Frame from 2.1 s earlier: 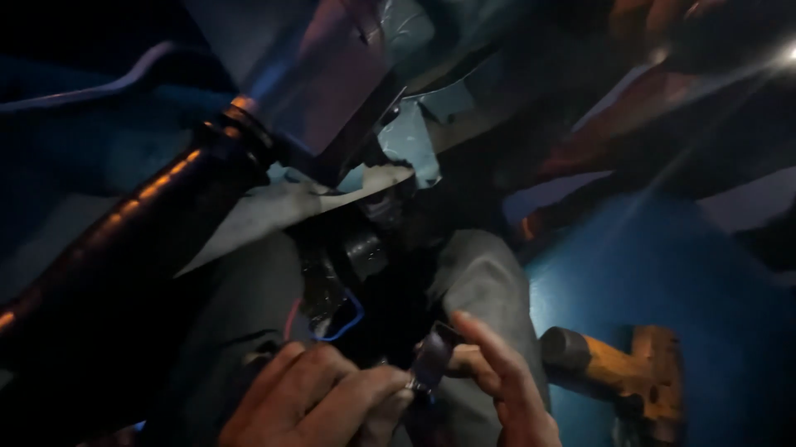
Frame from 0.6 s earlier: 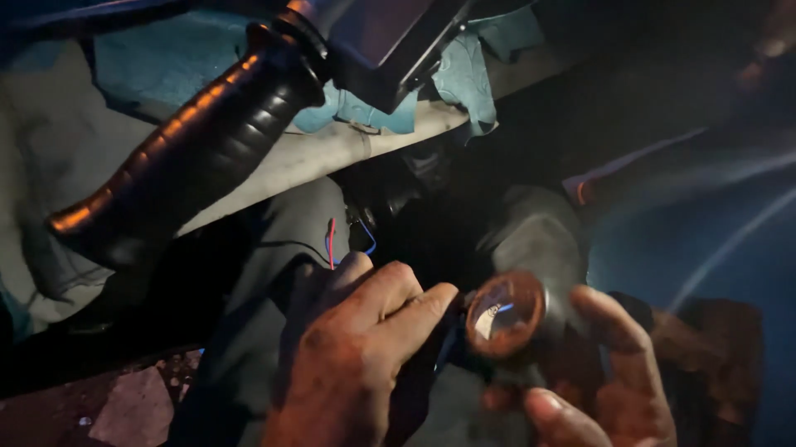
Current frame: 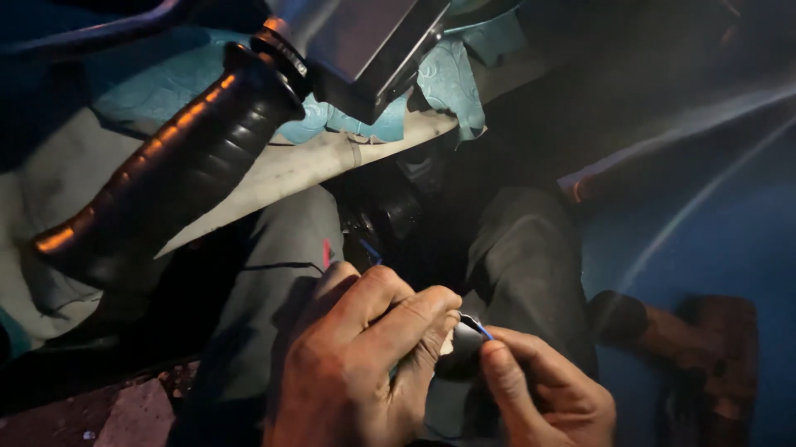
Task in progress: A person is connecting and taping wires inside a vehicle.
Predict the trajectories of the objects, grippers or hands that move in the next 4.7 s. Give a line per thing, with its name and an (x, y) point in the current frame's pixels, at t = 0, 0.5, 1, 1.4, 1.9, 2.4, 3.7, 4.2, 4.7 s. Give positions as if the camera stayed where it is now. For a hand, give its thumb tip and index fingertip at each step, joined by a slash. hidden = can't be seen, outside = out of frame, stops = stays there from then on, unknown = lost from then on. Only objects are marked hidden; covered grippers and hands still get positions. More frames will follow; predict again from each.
roll of black electrical tape: (461, 350) (481, 383) (480, 355) (491, 372) (502, 373) (506, 377) (526, 374) (566, 381) (605, 389)
blue and red wire harness: (473, 324) (488, 342) (472, 312) (485, 332) (468, 318) (483, 340) (550, 353) (485, 332) (487, 288)
left hand: (447, 314)/(447, 294) (475, 337)/(470, 324) (446, 305)/(438, 313) (467, 348)/(468, 327) (447, 331)/(449, 328) (466, 354)/(459, 350) (525, 379)/(515, 372) (485, 348)/(484, 346) (495, 310)/(497, 316)
right hand: (491, 352)/(485, 331) (505, 349)/(506, 345) (479, 374)/(497, 339) (480, 400)/(493, 362) (504, 401)/(522, 346) (516, 398)/(525, 345) (535, 391)/(515, 346) (465, 286)/(452, 300) (544, 368)/(554, 366)

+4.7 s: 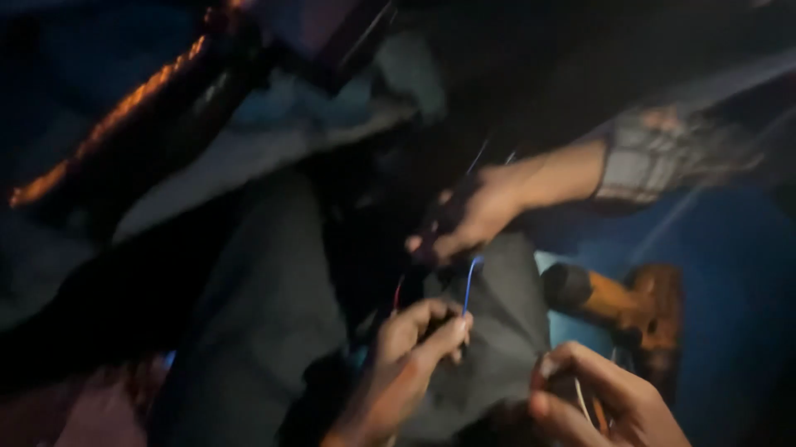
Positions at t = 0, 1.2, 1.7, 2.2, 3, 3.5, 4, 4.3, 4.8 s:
roll of black electrical tape: (582, 405) hidden hidden hidden hidden hidden hidden (567, 420) (567, 420)
blue and red wire harness: (465, 308) (488, 331) (477, 337) (506, 340) (496, 312) (491, 325) (422, 280) (392, 276) (413, 265)
left hand: (472, 329)/(475, 335) (471, 359)/(472, 337) (453, 324)/(452, 340) (482, 331)/(465, 335) (477, 315)/(489, 319) (461, 323)/(463, 317) (426, 303)/(429, 299) (396, 286)/(398, 291) (414, 293)/(418, 289)
right hand: (523, 386)/(533, 384) (519, 314)/(502, 306) (523, 332)/(503, 323) (544, 333)/(527, 327) (522, 321)/(509, 299) (492, 334)/(490, 319) (437, 350)/(437, 332) (421, 353)/(419, 328) (428, 347)/(427, 321)

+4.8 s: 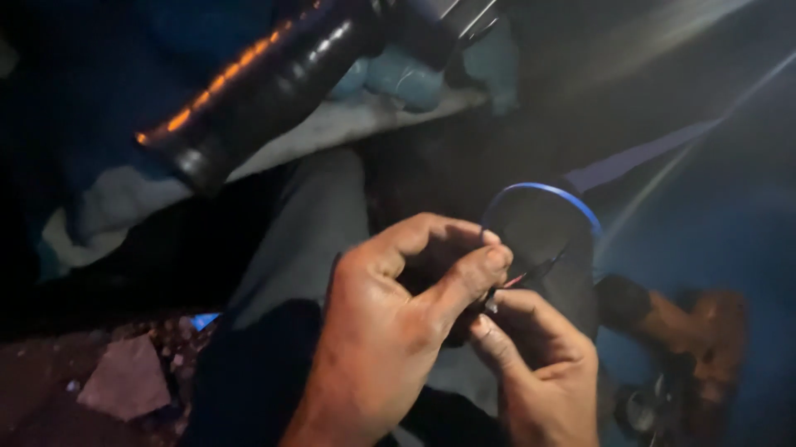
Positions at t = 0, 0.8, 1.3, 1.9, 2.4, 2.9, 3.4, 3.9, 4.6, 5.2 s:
blue and red wire harness: (484, 233) (480, 272) (480, 278) (474, 302) (498, 281) (495, 277) (498, 260) (489, 251) (453, 261) (464, 288)
left hand: (499, 260)/(498, 258) (501, 286)/(479, 284) (491, 300)/(479, 302) (470, 325)/(453, 298) (502, 312)/(489, 290) (489, 301)/(495, 297) (490, 284)/(505, 301) (471, 268)/(491, 289) (425, 278)/(437, 297) (442, 313)/(462, 318)
right hand: (480, 324)/(483, 298) (484, 310)/(509, 266) (489, 310)/(494, 281) (492, 326)/(482, 312) (507, 310)/(515, 293) (502, 312)/(505, 289) (482, 341)/(470, 329) (475, 357)/(463, 339) (481, 402)/(490, 402) (522, 365)/(537, 333)

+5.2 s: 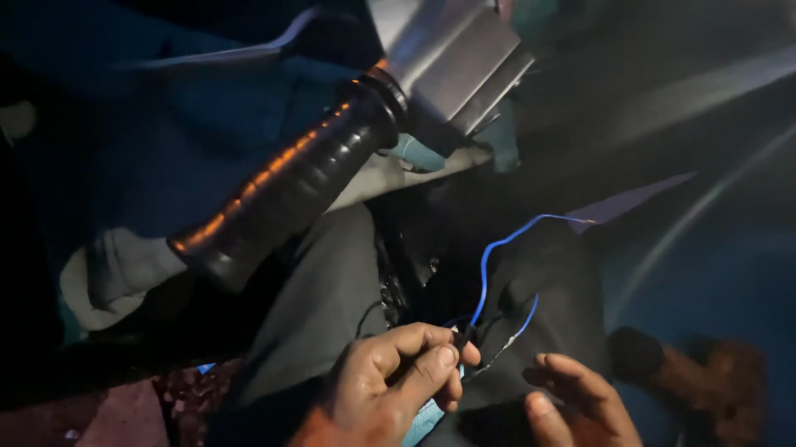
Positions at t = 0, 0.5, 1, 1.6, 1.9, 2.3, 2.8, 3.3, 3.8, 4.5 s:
blue and red wire harness: (471, 325) (499, 362) (497, 371) (501, 362) (502, 361) (502, 361) (503, 360) (507, 356) (483, 347) (494, 358)
left hand: (452, 352)/(470, 355) (482, 394)/(483, 393) (473, 393)/(470, 427) (492, 376)/(477, 383) (488, 371)/(482, 370) (479, 374)/(478, 368) (491, 405)/(482, 392) (491, 397)/(473, 384) (479, 383)/(474, 357) (499, 384)/(499, 375)
right hand: (529, 395)/(543, 362) (504, 379)/(492, 361) (499, 384)/(492, 373) (506, 380)/(500, 381) (512, 381)/(508, 375) (510, 395)/(510, 367) (508, 398)/(510, 380) (517, 386)/(524, 367) (500, 374)/(492, 379) (508, 379)/(504, 376)

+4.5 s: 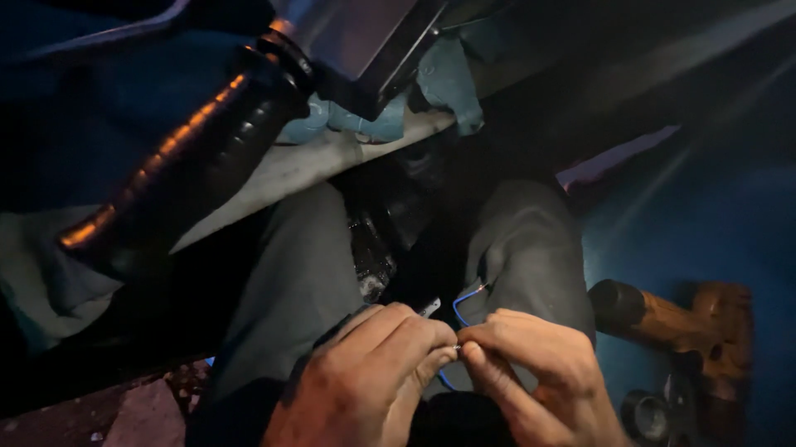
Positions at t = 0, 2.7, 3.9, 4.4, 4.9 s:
blue and red wire harness: (458, 333) (453, 328) (359, 340) (359, 340) (459, 295)
left hand: (447, 356)/(447, 348) (456, 343)/(442, 293) (567, 249)/(557, 252) (590, 249)/(579, 263) (431, 305)/(424, 300)
right hand: (461, 351)/(459, 348) (540, 295)/(523, 296) (629, 272)/(619, 267) unknown

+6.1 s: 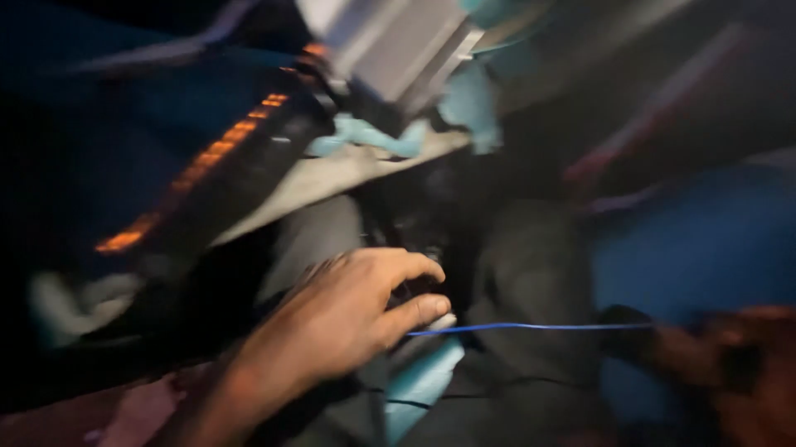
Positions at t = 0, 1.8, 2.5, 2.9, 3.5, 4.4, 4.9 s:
blue and red wire harness: (442, 330) (387, 333) (476, 225) (483, 233) (481, 235) (471, 235) (359, 233)
metal pliers: hidden hidden (525, 275) (517, 260) stops
left hand: (438, 307)/(430, 277) (598, 297)/(593, 301) (495, 225)/(479, 228) (503, 233)/(493, 233) (507, 235)/(500, 233) (509, 235)/(499, 231) (514, 238)/(507, 235)

